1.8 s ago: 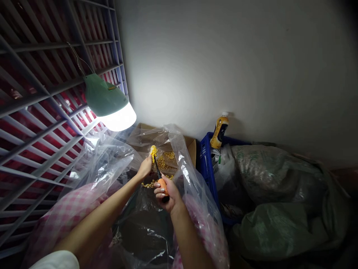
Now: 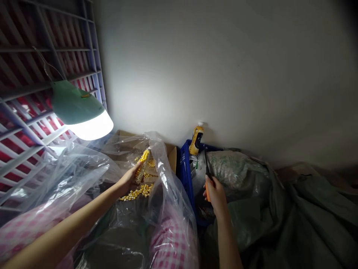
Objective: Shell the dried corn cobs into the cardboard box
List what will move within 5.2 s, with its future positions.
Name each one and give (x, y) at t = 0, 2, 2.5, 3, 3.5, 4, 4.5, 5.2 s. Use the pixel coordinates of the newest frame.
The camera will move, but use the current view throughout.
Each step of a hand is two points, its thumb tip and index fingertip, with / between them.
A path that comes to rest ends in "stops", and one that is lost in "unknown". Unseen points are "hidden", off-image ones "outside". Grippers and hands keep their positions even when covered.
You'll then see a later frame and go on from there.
dried corn cob: (141, 163) hidden (143, 159) (136, 153) (130, 157) (145, 170) (145, 172) (151, 171)
orange-handled metal tool: (208, 179) (204, 170) stops
right hand: (207, 178)/(204, 179) (159, 148)/(147, 155) (155, 146)/(145, 153) (144, 151)/(137, 158) (141, 157)/(136, 160) (151, 149)/(150, 154) (155, 146)/(152, 161) (168, 146)/(164, 158)

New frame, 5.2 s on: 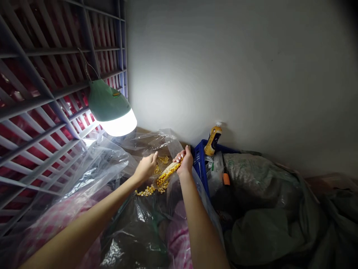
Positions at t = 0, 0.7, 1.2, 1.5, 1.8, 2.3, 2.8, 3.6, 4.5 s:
dried corn cob: (171, 169) (170, 171) (167, 172) (166, 173) (169, 172) (179, 168) (175, 168) (176, 167) (178, 165)
left hand: (159, 155)/(160, 165) (166, 164)/(162, 180) (164, 165)/(162, 179) (164, 165)/(162, 178) (161, 156)/(160, 165) (173, 174)/(170, 179) (164, 164)/(162, 172) (162, 159)/(162, 168) (165, 158)/(164, 168)
right hand: (187, 145)/(183, 157) (182, 146)/(180, 158) (176, 147)/(176, 160) (176, 149)/(177, 161) (185, 147)/(185, 159) (195, 144)/(195, 157) (192, 145)/(191, 157) (194, 145)/(193, 155) (198, 147)/(197, 157)

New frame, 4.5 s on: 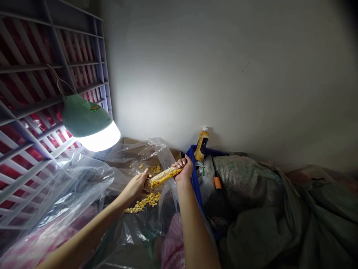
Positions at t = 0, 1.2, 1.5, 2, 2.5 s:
dried corn cob: (167, 176) (169, 176) (168, 178) (168, 178) (161, 181)
right hand: (186, 155)/(185, 165) (187, 155)/(188, 165) (186, 155)/(186, 165) (184, 154)/(184, 165) (171, 155)/(172, 167)

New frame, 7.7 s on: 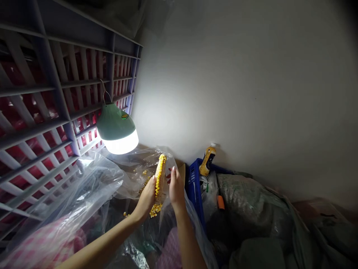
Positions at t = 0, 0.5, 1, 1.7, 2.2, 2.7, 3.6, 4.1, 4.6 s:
dried corn cob: (160, 176) (167, 186) (162, 172) (166, 175) (161, 172) (165, 176) (164, 173) (162, 171) (161, 170)
left hand: (157, 177)/(163, 176) (165, 182)/(170, 192) (157, 175)/(162, 176) (158, 174)/(158, 192) (155, 170)/(155, 187) (157, 174)/(156, 190) (156, 167)/(154, 186) (156, 169)/(153, 187) (153, 167)/(154, 185)
right hand: (175, 169)/(167, 170) (180, 167)/(172, 168) (169, 169)/(162, 176) (167, 168)/(161, 177) (178, 166)/(165, 178) (170, 168)/(165, 178) unknown

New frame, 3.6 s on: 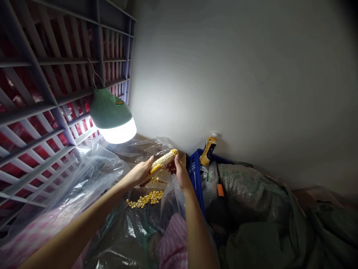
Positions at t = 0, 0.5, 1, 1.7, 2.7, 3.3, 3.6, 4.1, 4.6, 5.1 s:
dried corn cob: (163, 162) (162, 160) (160, 159) (153, 155) (143, 172) (144, 170) (151, 170) (160, 166) (158, 168) (161, 167)
left hand: (155, 156)/(153, 175) (155, 158)/(152, 175) (152, 156)/(154, 173) (150, 156)/(157, 164) (149, 157)/(143, 164) (151, 155)/(145, 164) (156, 156)/(157, 161) (157, 156)/(159, 151) (153, 152)/(156, 155) (155, 155)/(160, 150)

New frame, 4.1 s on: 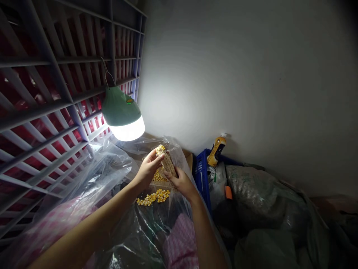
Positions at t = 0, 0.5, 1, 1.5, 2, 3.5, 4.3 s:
left hand: (165, 155)/(166, 149) (160, 151)/(164, 154) (163, 154)/(167, 149) (159, 150)/(164, 156) unknown

